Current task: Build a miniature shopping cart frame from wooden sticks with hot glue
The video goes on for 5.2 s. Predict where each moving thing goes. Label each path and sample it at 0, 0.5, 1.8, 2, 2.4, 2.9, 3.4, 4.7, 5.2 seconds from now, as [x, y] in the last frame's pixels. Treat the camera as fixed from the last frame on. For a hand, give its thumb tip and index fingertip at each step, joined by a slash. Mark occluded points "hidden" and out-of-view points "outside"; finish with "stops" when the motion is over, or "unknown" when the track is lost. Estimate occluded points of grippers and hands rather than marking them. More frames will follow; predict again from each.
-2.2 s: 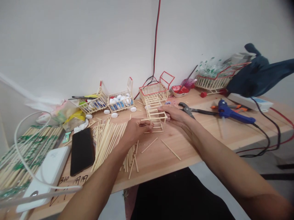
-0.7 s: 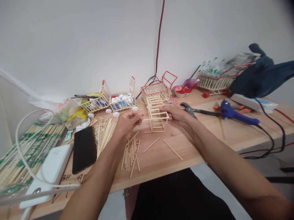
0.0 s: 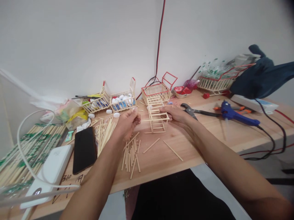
left hand: [142, 109]/[137, 117] [146, 115]/[141, 115] [141, 108]/[137, 118] [140, 109]/[138, 114] [146, 111]/[146, 115] [156, 113]/[153, 119] [158, 114]/[153, 119] stops
right hand: [157, 110]/[167, 113] [157, 110]/[166, 113] [157, 110]/[166, 113] [157, 110]/[166, 113] [157, 110]/[166, 113] [157, 109]/[166, 113] [158, 107]/[166, 112] [198, 123]/[192, 121] [235, 118]/[237, 111]

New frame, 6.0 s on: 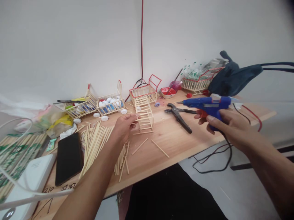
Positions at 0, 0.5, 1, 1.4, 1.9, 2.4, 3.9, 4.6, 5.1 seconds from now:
blue hot glue gun: [209, 105] [183, 114] [181, 114] [180, 114] [180, 114] [180, 114] [182, 114] [181, 113] [185, 110]
right hand: [205, 115]/[202, 116] [185, 123]/[183, 129] [182, 123]/[181, 129] [181, 123]/[181, 128] [181, 123]/[180, 127] [182, 123]/[183, 128] [183, 123]/[186, 128] [182, 122]/[189, 128] [186, 121]/[187, 126]

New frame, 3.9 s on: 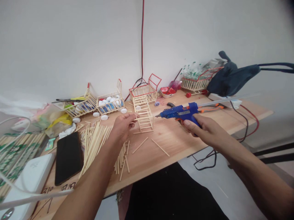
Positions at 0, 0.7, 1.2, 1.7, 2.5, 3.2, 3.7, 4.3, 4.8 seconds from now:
blue hot glue gun: [183, 112] [182, 111] [186, 109] [199, 108] [209, 106] stops

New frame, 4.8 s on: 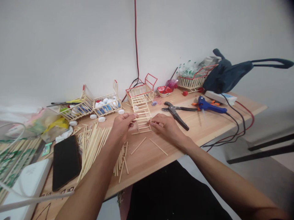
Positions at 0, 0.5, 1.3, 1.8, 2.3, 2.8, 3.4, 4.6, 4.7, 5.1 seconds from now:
right hand: [150, 124]/[150, 128] [154, 124]/[152, 114] [154, 124]/[148, 115] [154, 123]/[151, 109] [154, 124]/[149, 112] [155, 124]/[148, 114] stops

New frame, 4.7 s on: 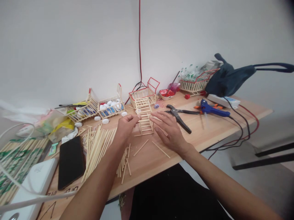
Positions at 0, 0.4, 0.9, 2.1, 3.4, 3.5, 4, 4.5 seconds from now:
right hand: [157, 128]/[150, 119] [157, 128]/[150, 119] [157, 128]/[149, 119] [157, 129]/[149, 118] [159, 126]/[156, 112] [159, 126]/[156, 112] [157, 127]/[151, 118] [158, 127]/[152, 118]

